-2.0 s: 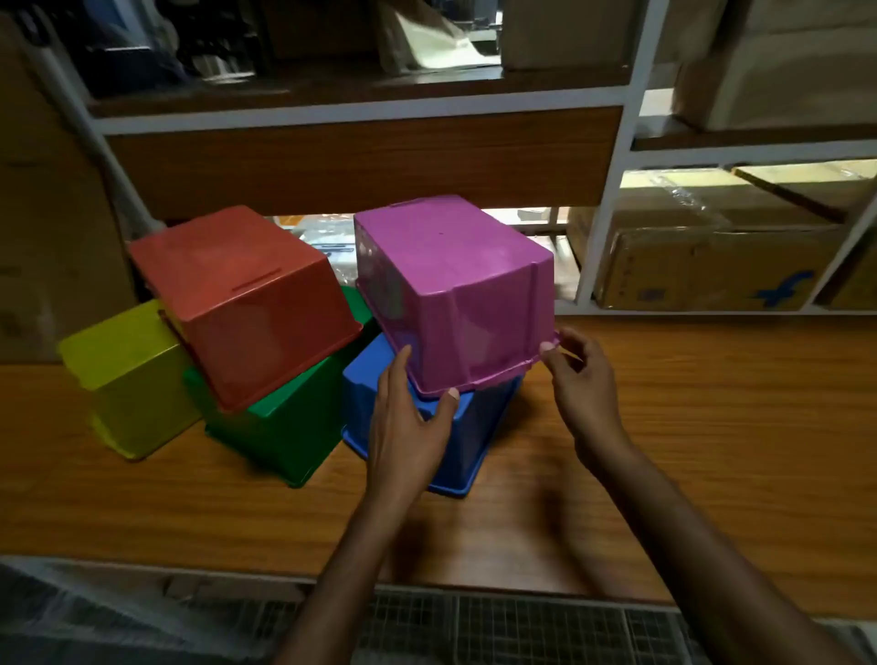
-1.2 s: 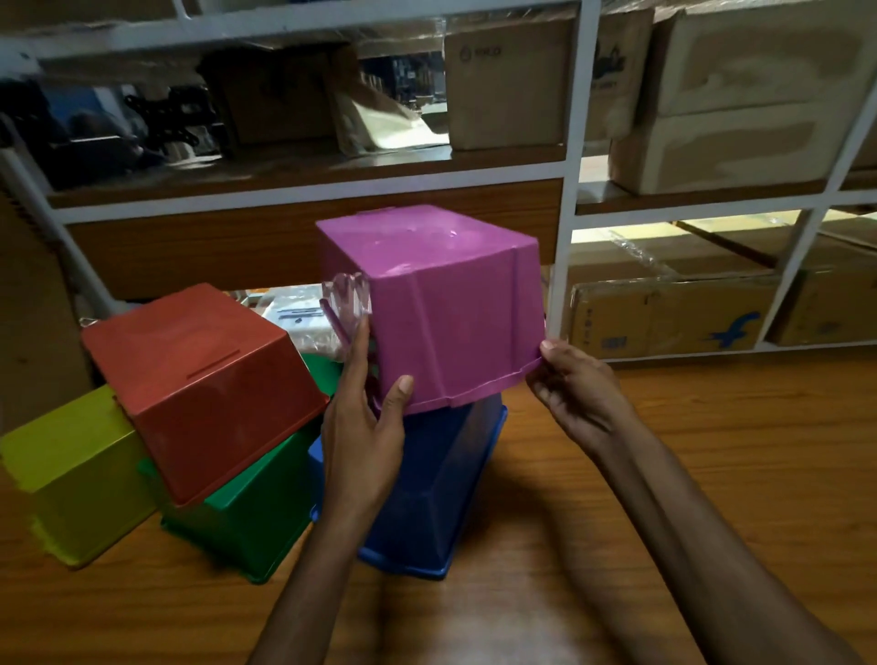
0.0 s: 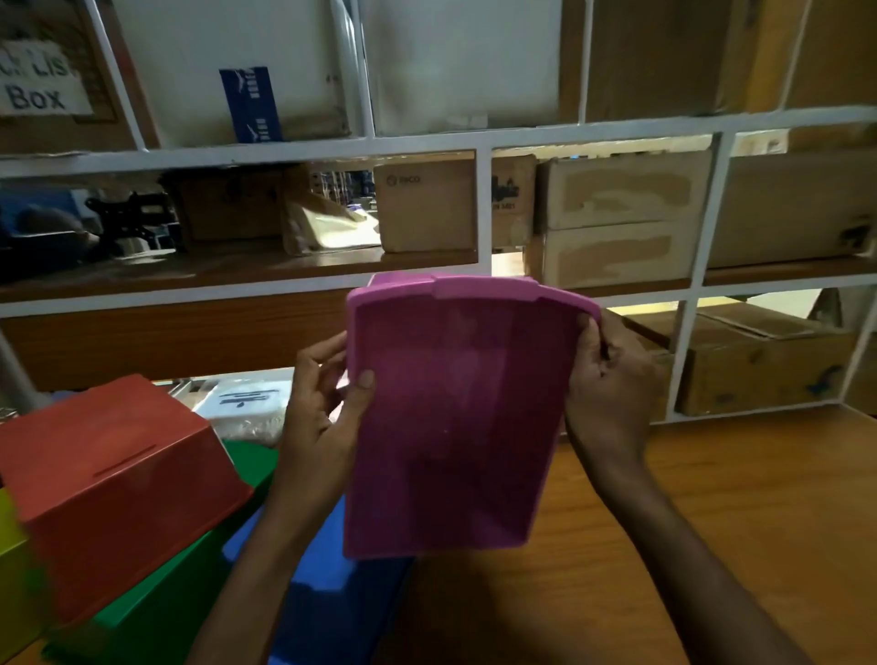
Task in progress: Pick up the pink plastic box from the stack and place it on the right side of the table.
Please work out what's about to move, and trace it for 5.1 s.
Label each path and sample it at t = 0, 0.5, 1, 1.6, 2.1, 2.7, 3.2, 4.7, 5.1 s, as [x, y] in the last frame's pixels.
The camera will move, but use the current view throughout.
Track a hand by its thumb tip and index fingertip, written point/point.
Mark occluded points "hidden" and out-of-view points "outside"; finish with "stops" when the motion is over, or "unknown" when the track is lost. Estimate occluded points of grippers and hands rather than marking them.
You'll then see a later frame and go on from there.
pink plastic box: [459, 411] [482, 443] [516, 463] [598, 598] outside outside hidden outside outside
left hand: [369, 372]/[357, 334] [392, 399]/[390, 384] [432, 425]/[427, 400] [497, 546]/[495, 511] outside outside unknown
right hand: [592, 318]/[574, 309] [584, 408]/[594, 340] [618, 493]/[630, 390] [705, 561]/[677, 500] outside unknown

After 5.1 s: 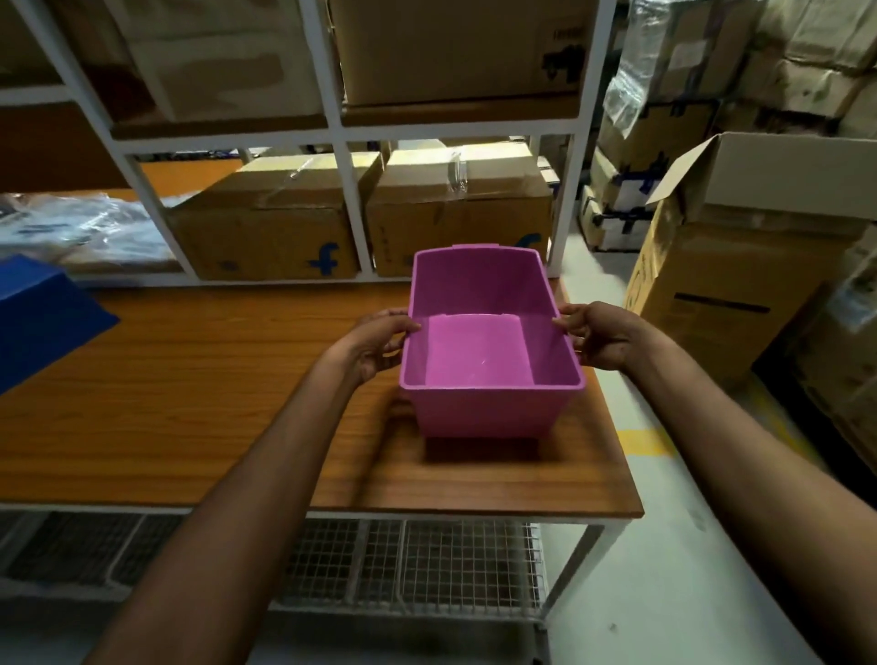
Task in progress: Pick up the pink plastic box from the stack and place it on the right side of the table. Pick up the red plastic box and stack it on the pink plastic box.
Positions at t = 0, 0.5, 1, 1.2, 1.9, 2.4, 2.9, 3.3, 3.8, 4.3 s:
left hand: [419, 330]/[422, 316] [421, 327]/[421, 316] [357, 400]/[376, 394] [356, 447]/[379, 439] outside outside outside outside outside outside
right hand: [553, 331]/[542, 315] [550, 326]/[539, 315] [573, 411]/[573, 410] [552, 470]/[555, 461] outside outside outside outside outside outside

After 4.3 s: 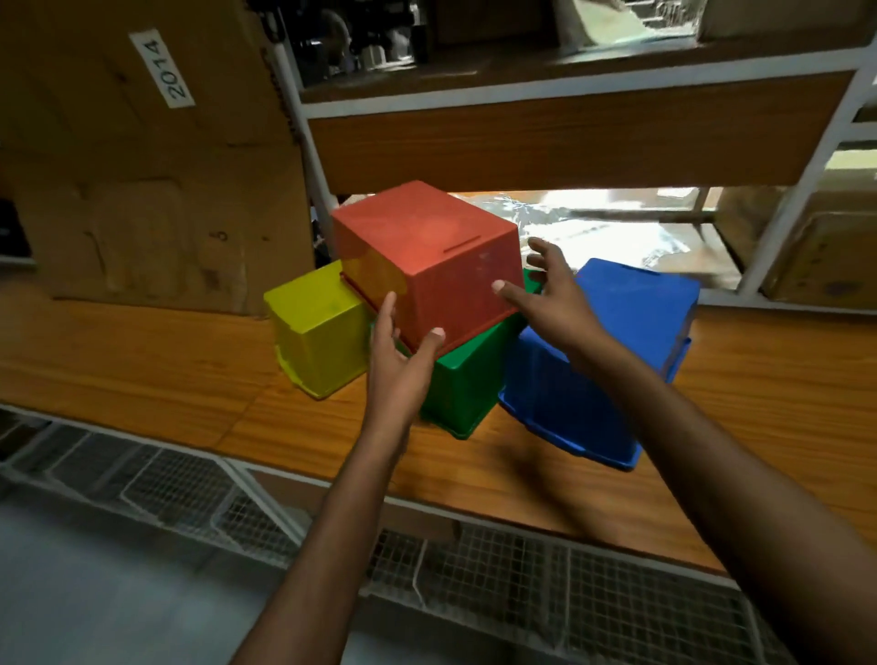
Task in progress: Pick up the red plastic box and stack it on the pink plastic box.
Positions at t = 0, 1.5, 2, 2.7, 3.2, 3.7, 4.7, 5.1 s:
red plastic box: [429, 263] [560, 178] [659, 200] outside outside [875, 407] outside outside
left hand: [438, 328]/[392, 290] [508, 189]/[496, 141] [598, 170]/[629, 148] outside outside/[875, 262] [816, 394]/[786, 359] [863, 467]/[859, 432] outside
right hand: [496, 280]/[528, 239] [609, 253]/[663, 102] [671, 297]/[828, 166] outside outside outside outside outside

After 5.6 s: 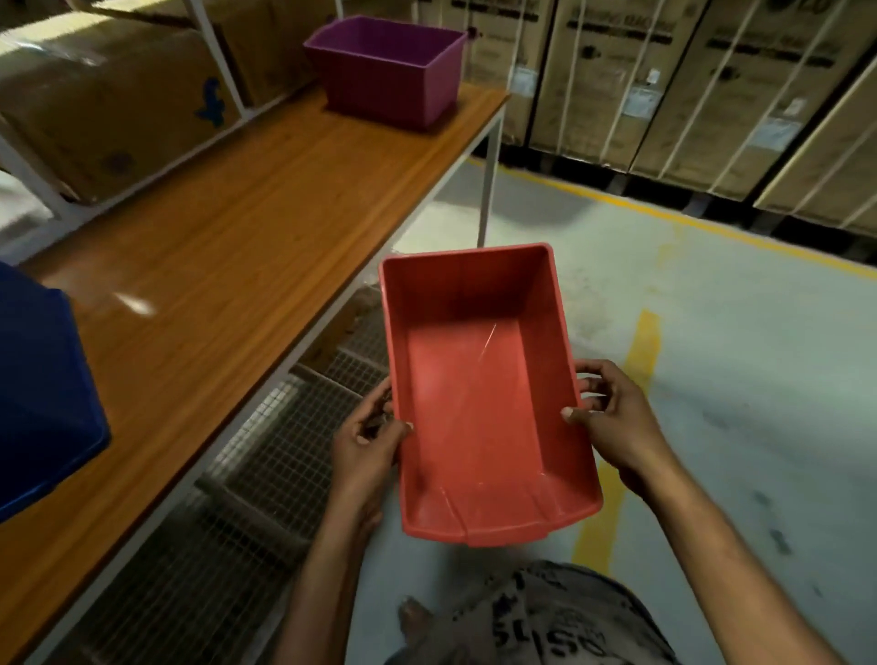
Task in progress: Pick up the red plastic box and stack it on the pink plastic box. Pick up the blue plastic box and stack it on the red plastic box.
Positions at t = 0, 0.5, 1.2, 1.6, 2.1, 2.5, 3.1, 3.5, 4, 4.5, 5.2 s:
red plastic box: [482, 394] [620, 408] [661, 303] [661, 201] [629, 81] outside outside outside [392, 15] [393, 34] [391, 30]
left hand: [411, 423]/[394, 373] [568, 397]/[566, 364] [613, 297]/[622, 265] [613, 208]/[618, 166] [600, 82]/[594, 45] [547, 6]/outside outside outside [382, 4]/outside [384, 19]/[371, 19] [440, 28]/[427, 15]
right hand: [573, 419]/[565, 373] [713, 438]/[703, 397] [736, 313]/[731, 289] [726, 214]/[726, 181] [683, 66]/[682, 34] outside outside outside outside [429, 4]/[418, 2] [483, 7]/[479, 6]

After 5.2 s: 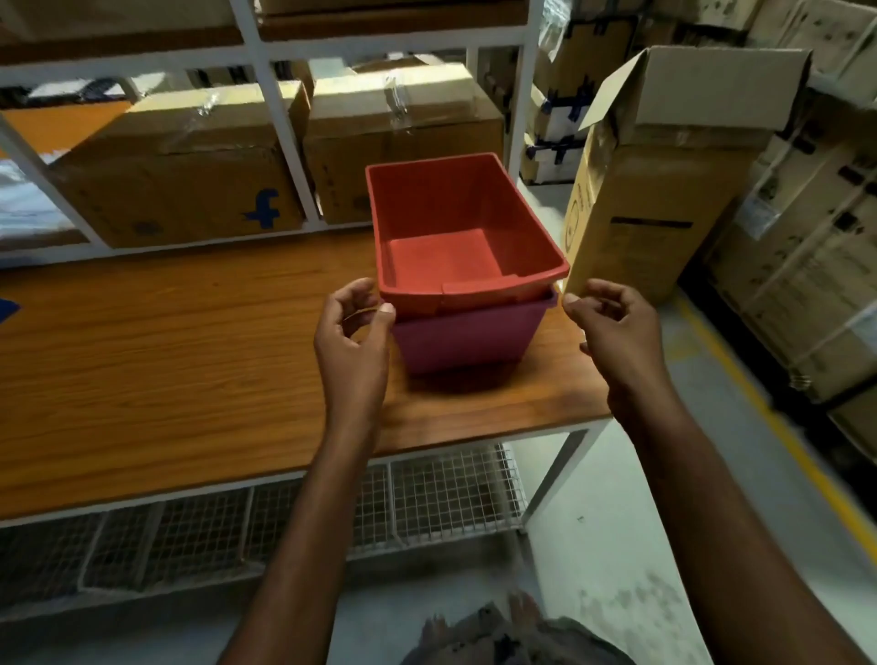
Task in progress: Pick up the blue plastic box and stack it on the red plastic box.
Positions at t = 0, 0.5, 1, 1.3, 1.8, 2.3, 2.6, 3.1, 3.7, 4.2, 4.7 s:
blue plastic box: [7, 310] [7, 310] [7, 310] [7, 310] [7, 310] [7, 310] [7, 310] [7, 310] outside outside outside
left hand: [384, 308]/[370, 280] [419, 493]/[405, 459] outside outside outside outside outside outside outside outside outside
right hand: [568, 295]/[584, 283] [507, 501]/[517, 466] outside outside outside outside outside outside outside outside outside

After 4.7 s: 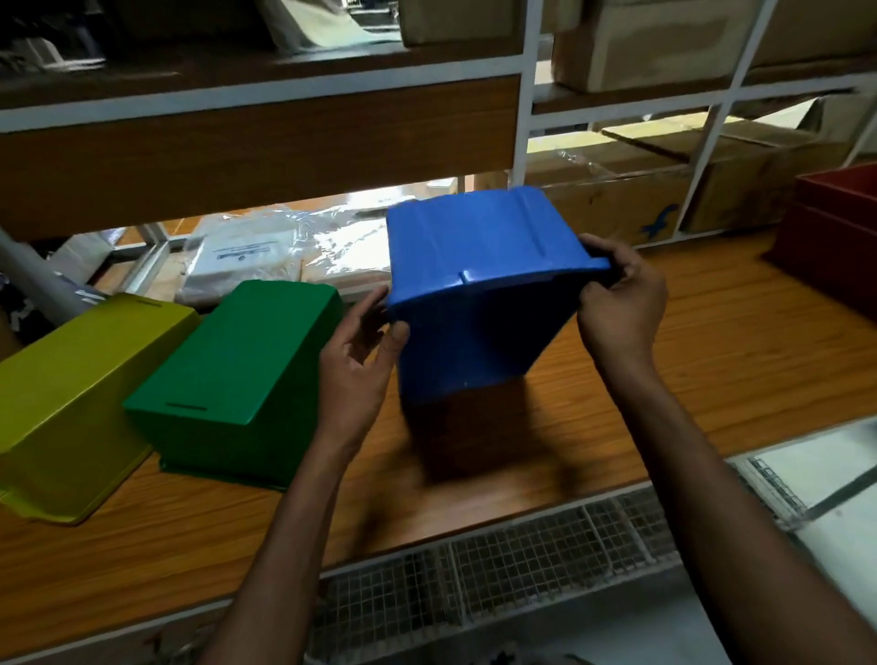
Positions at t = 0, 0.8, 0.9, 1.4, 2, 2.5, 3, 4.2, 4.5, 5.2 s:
blue plastic box: [480, 288] [438, 335] [432, 335] [466, 384] [524, 383] [752, 474] outside outside outside outside
left hand: [404, 330]/[389, 296] [363, 361]/[364, 356] [367, 373]/[370, 370] [376, 344]/[386, 354] [442, 387]/[447, 354] [667, 501]/[658, 432] outside outside outside outside
right hand: [591, 287]/[586, 235] [498, 370]/[506, 303] [478, 371]/[486, 305] [542, 330]/[538, 330] [622, 443]/[622, 393] outside outside outside outside outside

